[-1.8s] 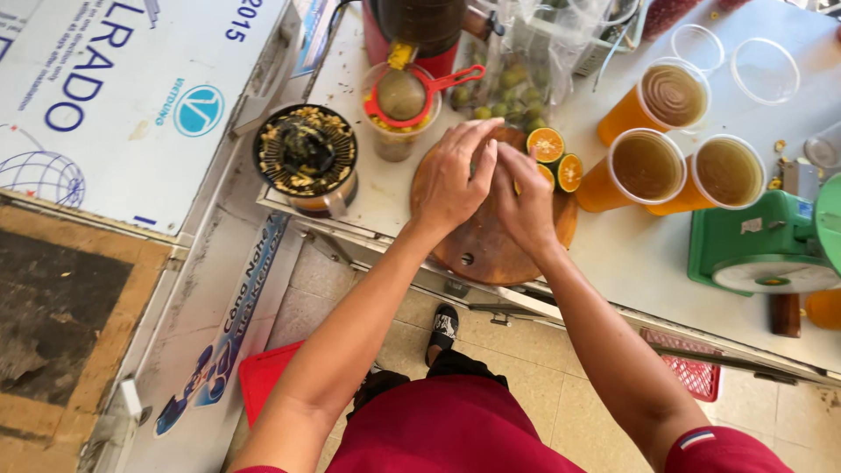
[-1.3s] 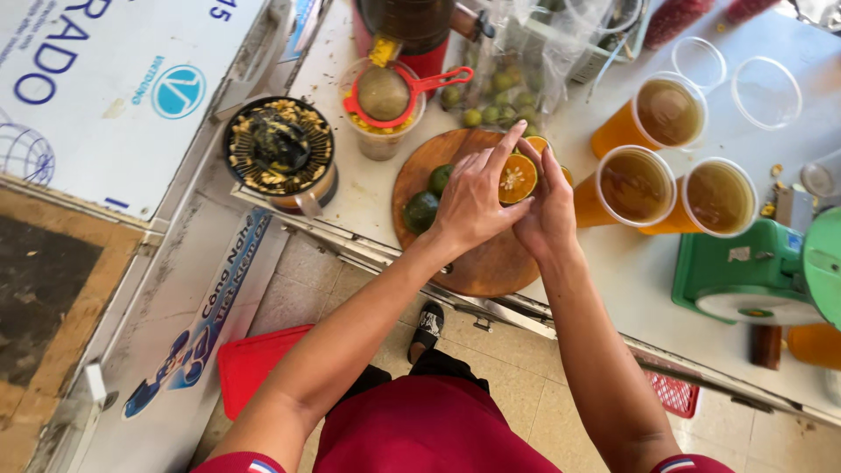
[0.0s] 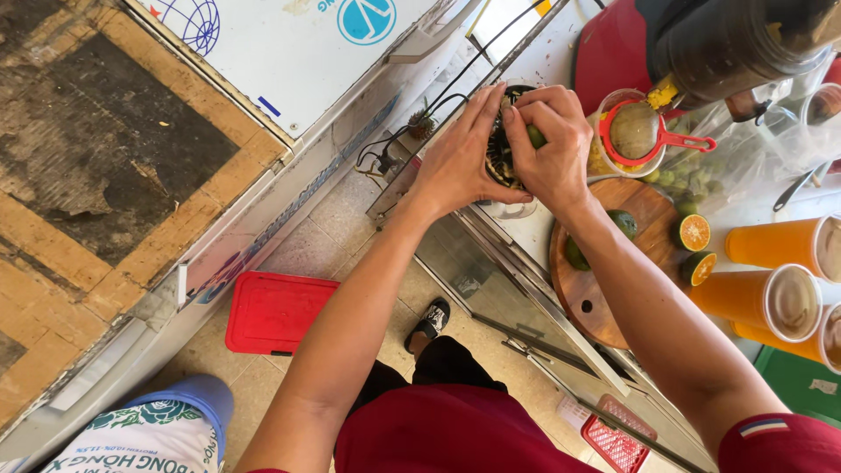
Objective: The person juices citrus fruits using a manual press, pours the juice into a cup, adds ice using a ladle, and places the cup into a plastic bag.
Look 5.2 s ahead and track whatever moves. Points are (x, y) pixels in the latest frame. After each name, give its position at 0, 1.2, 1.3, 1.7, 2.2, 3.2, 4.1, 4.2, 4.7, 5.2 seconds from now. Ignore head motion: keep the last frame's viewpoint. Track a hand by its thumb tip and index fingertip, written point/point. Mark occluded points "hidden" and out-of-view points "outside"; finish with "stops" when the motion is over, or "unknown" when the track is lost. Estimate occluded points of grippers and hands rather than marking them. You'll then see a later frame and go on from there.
green-skinned orange half: (532, 135) (540, 130) (539, 130) (539, 127) (536, 121) (654, 235) hidden hidden hidden (644, 217)
green-skinned orange half: (692, 233) (692, 233) (692, 233) (692, 233) (692, 233) (692, 233) (675, 196) (627, 165) (632, 124) (721, 168)
yellow clump of pulp: hidden hidden hidden hidden hidden (552, 121) (552, 121) (552, 119) (556, 107) (639, 199)
left hand: (530, 202)/(497, 78) (533, 200)/(501, 75) (532, 201)/(499, 77) (531, 199)/(500, 75) (525, 193)/(496, 71) (699, 242)/(725, 211) (709, 238)/(780, 145) (660, 195)/(682, 101) (558, 127)/(563, 94) (639, 211)/(642, 198)
right hand: (510, 110)/(515, 118) (519, 104)/(519, 117) (517, 104)/(519, 116) (519, 103)/(519, 118) (516, 96)/(520, 105) (658, 225)/(656, 203) (722, 177)/(687, 155) (698, 133)/(651, 122) (675, 84)/(644, 81) (783, 139)/(745, 130)

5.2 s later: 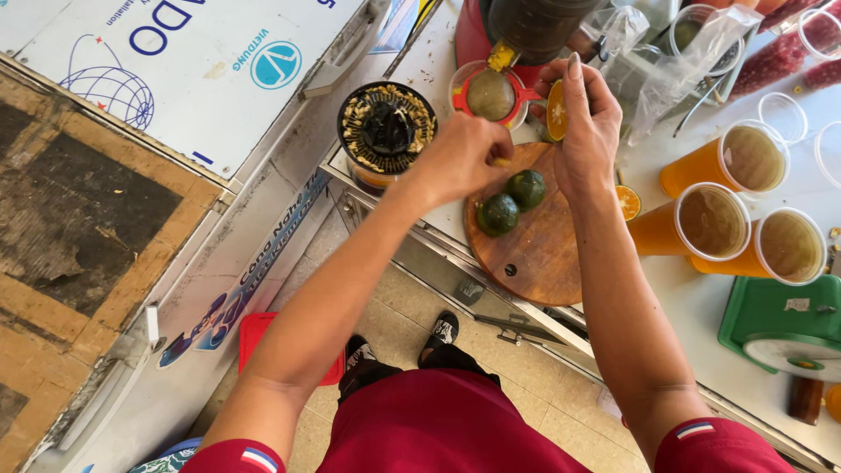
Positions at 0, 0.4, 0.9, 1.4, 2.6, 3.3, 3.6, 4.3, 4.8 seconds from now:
green-skinned orange half: (557, 110) (556, 112) (382, 112) (394, 116) (404, 111) (401, 111) (399, 112) (440, 73) (591, 167)
yellow clump of pulp: (499, 160) (514, 207) hidden hidden hidden hidden hidden hidden (526, 200)
left hand: (502, 171)/(502, 158) (509, 198)/(503, 164) (410, 175)/(340, 85) (407, 179)/(338, 83) (365, 119)/(371, 81) (362, 118)/(367, 80) (360, 120)/(366, 81) (362, 114)/(369, 80) (351, 117)/(350, 89)
right hand: (576, 67)/(552, 70) (542, 84)/(525, 85) (348, 120)/(353, 95) (355, 103)/(361, 104) (362, 94)/(365, 105) (362, 96)/(363, 105) (361, 96)/(364, 103) (429, 27)/(414, 41) (583, 145)/(587, 130)

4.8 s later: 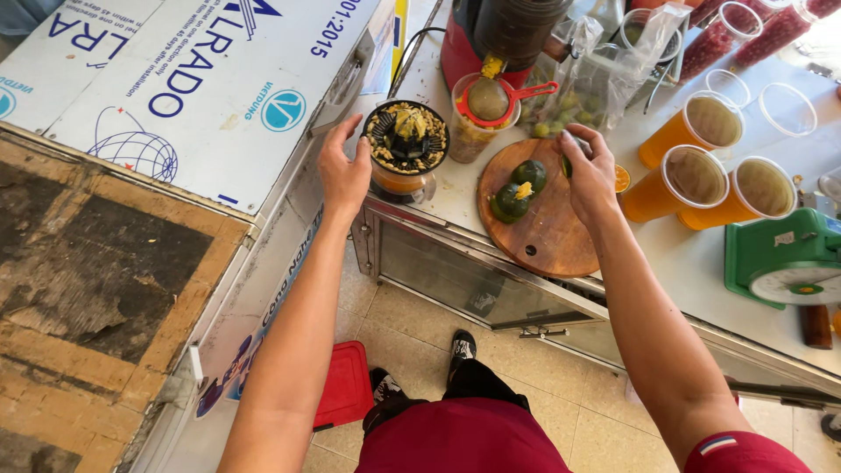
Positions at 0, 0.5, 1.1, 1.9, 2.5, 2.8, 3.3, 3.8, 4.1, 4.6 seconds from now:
green-skinned orange half: (573, 156) (530, 181) (525, 169) stops
green-skinned orange half: (619, 179) (619, 179) (623, 176) (397, 103) (393, 116) (393, 107) (407, 59) hidden hidden hidden
yellow clump of pulp: (409, 124) (409, 124) (409, 124) (409, 124) (409, 124) (409, 124) (409, 124) (409, 124) (402, 119) (421, 104)
left hand: (362, 139)/(358, 116) (419, 130)/(392, 101) (621, 194)/(628, 146) (431, 168)/(366, 96) (428, 172)/(368, 101) (430, 175)/(371, 104) (433, 177)/(375, 105) (430, 178)/(370, 106) (431, 175)/(373, 102) (430, 137)/(410, 100)
right hand: (564, 135)/(564, 123) (530, 153)/(531, 133) (650, 207)/(639, 200) (374, 116)/(384, 93) (375, 114)/(377, 108) (383, 117)/(374, 96) (394, 73)/(396, 64) (388, 75)/(398, 65) (416, 143)/(386, 120) (433, 111)/(418, 98)

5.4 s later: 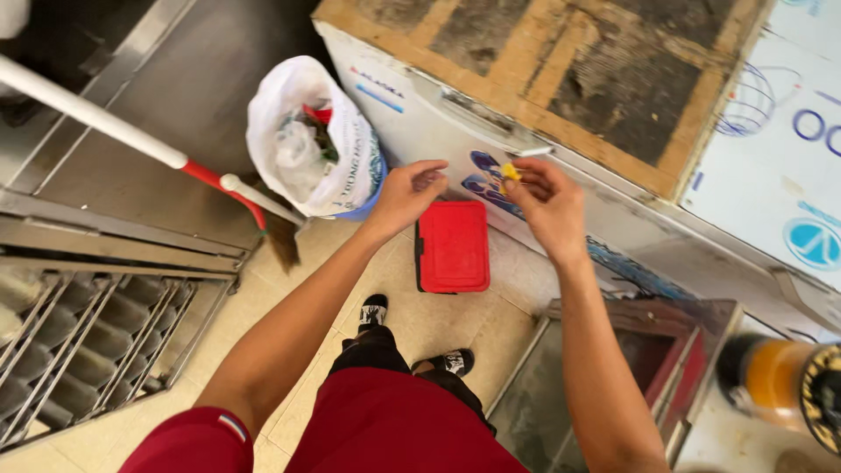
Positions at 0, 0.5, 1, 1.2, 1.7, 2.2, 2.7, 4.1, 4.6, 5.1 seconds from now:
black juicer reamer and strainer: (827, 398) (827, 398) (827, 398) (827, 398) (813, 386) (814, 385) (833, 392) (251, 77) (301, 93) (272, 97)
left hand: (444, 182)/(446, 166) (345, 174)/(353, 166) (671, 302)/(683, 291) (784, 340)/(790, 317) (769, 337)/(788, 327) (773, 334)/(797, 319) (781, 335)/(806, 326) (253, 84)/(257, 81) (243, 57)/(245, 55) (270, 82)/(262, 87)
right hand: (508, 183)/(516, 162) (340, 106)/(339, 93) (789, 399)/(784, 387) (821, 453)/(792, 440) (803, 434)/(811, 425) (799, 432)/(820, 430) (819, 441)/outside (264, 117)/(251, 59) (302, 97)/(308, 94) (270, 104)/(299, 83)

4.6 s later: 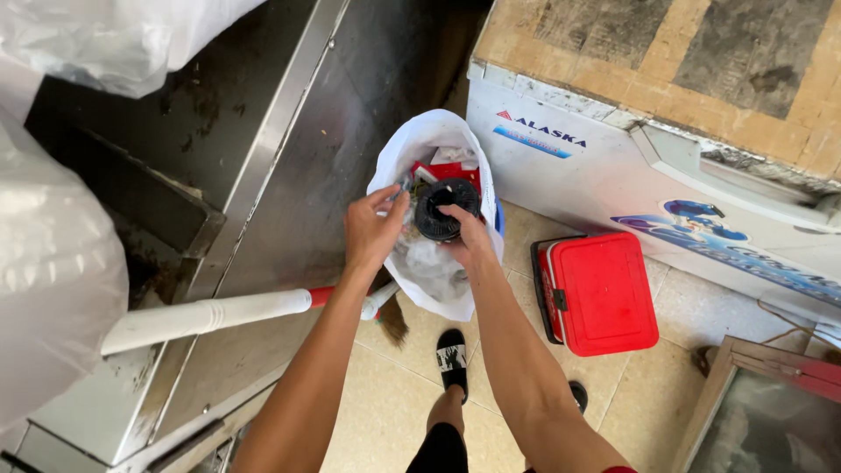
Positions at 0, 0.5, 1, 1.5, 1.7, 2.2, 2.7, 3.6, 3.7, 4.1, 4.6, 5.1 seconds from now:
black juicer reamer and strainer: (445, 209) (437, 234) (444, 222) (422, 232) (421, 240) (420, 245) outside outside stops
left hand: (407, 204)/(398, 194) (431, 218)/(412, 219) (421, 241)/(421, 244) (405, 255)/(398, 229) (402, 262)/(394, 233) (389, 269)/(387, 249) (739, 330)/(760, 320) outside outside outside unknown
right hand: (444, 212)/(443, 202) (423, 236)/(448, 202) (442, 248)/(433, 219) (427, 281)/(407, 231) (423, 263)/(409, 220) (450, 273)/(452, 243) outside/(835, 394) outside outside outside unknown

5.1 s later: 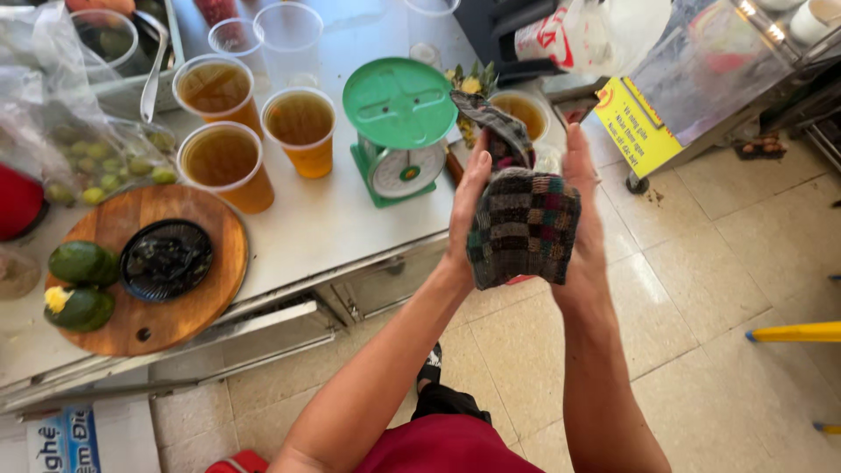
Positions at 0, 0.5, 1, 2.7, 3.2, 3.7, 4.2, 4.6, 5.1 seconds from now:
dark checkered cloth: (520, 217) (392, 281) (384, 265) (332, 213) stops
empty clear plastic cup: hidden hidden hidden hidden (314, 188) (282, 176) (296, 186) stops
left hand: (482, 164)/(496, 134) (397, 246)/(412, 261) (366, 234)/(382, 241) (535, 45)/(532, 15) (314, 247)/(296, 237) (46, 411)/(13, 409) (21, 367)/outside outside outside
right hand: (545, 199)/(575, 134) (389, 256)/(375, 258) (376, 245)/(368, 249) unknown

